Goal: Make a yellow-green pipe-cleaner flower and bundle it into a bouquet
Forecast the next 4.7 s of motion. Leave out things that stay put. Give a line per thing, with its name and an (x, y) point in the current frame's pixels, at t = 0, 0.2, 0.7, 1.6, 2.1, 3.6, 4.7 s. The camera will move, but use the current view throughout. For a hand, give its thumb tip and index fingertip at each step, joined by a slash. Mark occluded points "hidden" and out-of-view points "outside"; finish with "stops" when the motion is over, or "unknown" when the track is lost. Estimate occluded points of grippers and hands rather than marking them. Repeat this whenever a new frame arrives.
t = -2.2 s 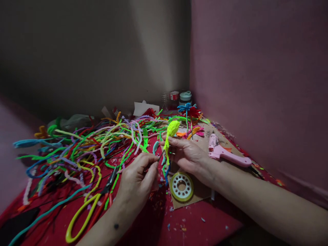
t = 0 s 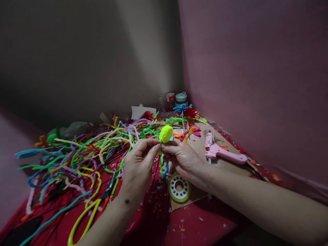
yellow-green pipe-cleaner flower: (165, 136) (166, 135) (165, 136) (164, 140) (162, 144) (133, 144) (136, 155)
roll of clear yellowish tape: (179, 187) (179, 187) (179, 187) (179, 187) (179, 187) (179, 187) (171, 172)
left hand: (160, 146)/(160, 144) (161, 142)/(157, 142) (164, 143)/(162, 144) (162, 149)/(160, 152) (157, 155)/(158, 159) (132, 158)/(130, 163) (137, 165)/(138, 169)
right hand: (158, 147)/(160, 142) (159, 145)/(161, 142) (158, 146)/(157, 145) (164, 154)/(158, 158) (155, 151)/(157, 138) (165, 159)/(163, 160) (170, 180)/(158, 157)

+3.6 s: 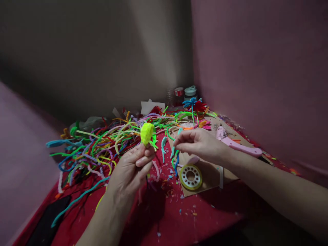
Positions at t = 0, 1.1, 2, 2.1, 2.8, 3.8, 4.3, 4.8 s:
yellow-green pipe-cleaner flower: (147, 135) (150, 145) (145, 144) (147, 144) (152, 146) (148, 146) (150, 147) (156, 147)
roll of clear yellowish tape: (191, 177) (181, 163) (165, 166) (165, 168) (162, 170) (164, 170) (165, 166) (168, 171)
left hand: (147, 148)/(146, 151) (151, 155)/(153, 158) (147, 152)/(152, 152) (150, 154)/(154, 154) (154, 155)/(157, 156) (151, 154)/(155, 156) (151, 154)/(158, 155) (157, 157)/(161, 159)
right hand: (177, 149)/(176, 150) (184, 168)/(171, 147) (176, 171)/(161, 152) (174, 172)/(163, 156) (171, 175)/(173, 169) (171, 175)/(168, 166) (168, 173)/(166, 155) (170, 167)/(166, 159)

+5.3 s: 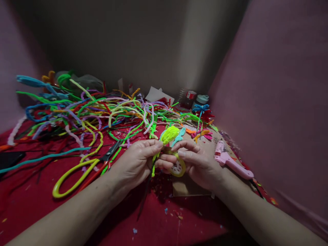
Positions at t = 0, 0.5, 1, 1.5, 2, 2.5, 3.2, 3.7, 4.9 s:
yellow-green pipe-cleaner flower: (169, 136) (165, 136) (166, 137) (170, 138) (174, 141) (175, 141) (174, 143) (180, 146) (183, 144)
left hand: (166, 146)/(172, 148) (162, 146)/(168, 146) (163, 148)/(171, 148) (168, 146)/(168, 151) (173, 150)/(171, 155) (174, 152)/(172, 156) (172, 150)/(169, 160) (175, 154)/(175, 167) (172, 158)/(175, 160)
right hand: (179, 153)/(176, 150) (183, 147)/(180, 149) (176, 158)/(173, 150) (175, 155)/(169, 147) (174, 156)/(168, 149) (174, 157)/(167, 147) (172, 153)/(165, 146) (172, 157)/(171, 160) (173, 155)/(174, 149)

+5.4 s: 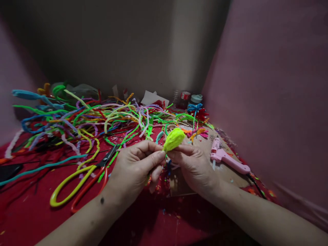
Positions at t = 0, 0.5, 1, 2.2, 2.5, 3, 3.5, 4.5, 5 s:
yellow-green pipe-cleaner flower: (173, 141) (172, 145) (170, 140) (164, 135) (166, 132) (165, 132) (168, 132) (169, 131) (171, 132)
left hand: (167, 152)/(166, 158) (168, 158)/(163, 167) (165, 155)/(167, 157) (161, 147)/(165, 158) (165, 149)/(165, 156) (163, 149)/(160, 156) (165, 150)/(162, 156) (165, 148)/(161, 154) (164, 155)/(164, 141)
right hand: (167, 154)/(165, 146) (167, 158)/(162, 150) (170, 148)/(163, 151) (162, 146)/(161, 150) (163, 144)/(160, 149) (162, 145)/(156, 143) (166, 143)/(157, 143) (168, 141)/(158, 145) (172, 141)/(162, 140)

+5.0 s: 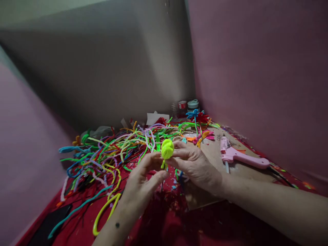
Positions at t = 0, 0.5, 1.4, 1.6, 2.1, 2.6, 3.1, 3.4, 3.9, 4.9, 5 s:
yellow-green pipe-cleaner flower: (167, 150) (164, 161) (162, 156) (162, 156) (163, 149) (176, 131) (171, 136) (167, 135) (169, 136) (161, 143) (161, 143)
left hand: (168, 171)/(166, 158) (166, 174)/(169, 158) (157, 163)/(160, 161) (157, 161)/(162, 154) (162, 151)/(170, 143) (171, 155)/(167, 145) (166, 153)/(169, 156) (167, 151)/(166, 159) (162, 152)/(163, 150) (156, 135)/(160, 139) (156, 131)/(159, 137)
right hand: (166, 159)/(159, 161) (164, 165)/(154, 168) (164, 164)/(154, 168) (162, 165)/(152, 170) (161, 161)/(154, 167) (172, 139)/(167, 137) (168, 143)/(164, 144) (167, 146)/(160, 147) (168, 143)/(161, 145) (164, 150)/(156, 157) (162, 151)/(154, 157)

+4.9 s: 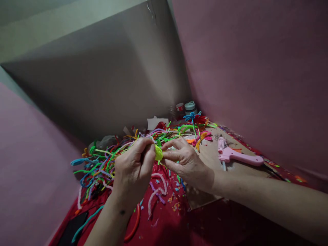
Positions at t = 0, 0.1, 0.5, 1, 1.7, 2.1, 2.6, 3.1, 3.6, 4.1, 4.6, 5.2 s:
yellow-green pipe-cleaner flower: (158, 154) (158, 154) (166, 141) (168, 144) (167, 146) (170, 147) (167, 147) (168, 147) (169, 148) (169, 154) (167, 154) (164, 155)
left hand: (153, 148)/(157, 150) (153, 144)/(157, 148) (165, 156)/(160, 151) (165, 162)/(169, 165) (165, 161)/(168, 168) (169, 166)/(169, 163) (166, 162)/(166, 169) (167, 162)/(169, 167) (169, 164)/(172, 175) (169, 167)/(171, 156) (166, 159)/(164, 163) (169, 158)/(172, 147)
right hand: (163, 159)/(156, 166) (160, 160)/(154, 167) (163, 152)/(165, 154) (163, 154)/(165, 157) (164, 161)/(162, 158) (166, 158)/(166, 159) (163, 160)/(160, 161) (165, 161)/(165, 162) (166, 159)/(162, 159) (164, 165)/(158, 165) (164, 164)/(157, 163) (164, 166)/(159, 168)

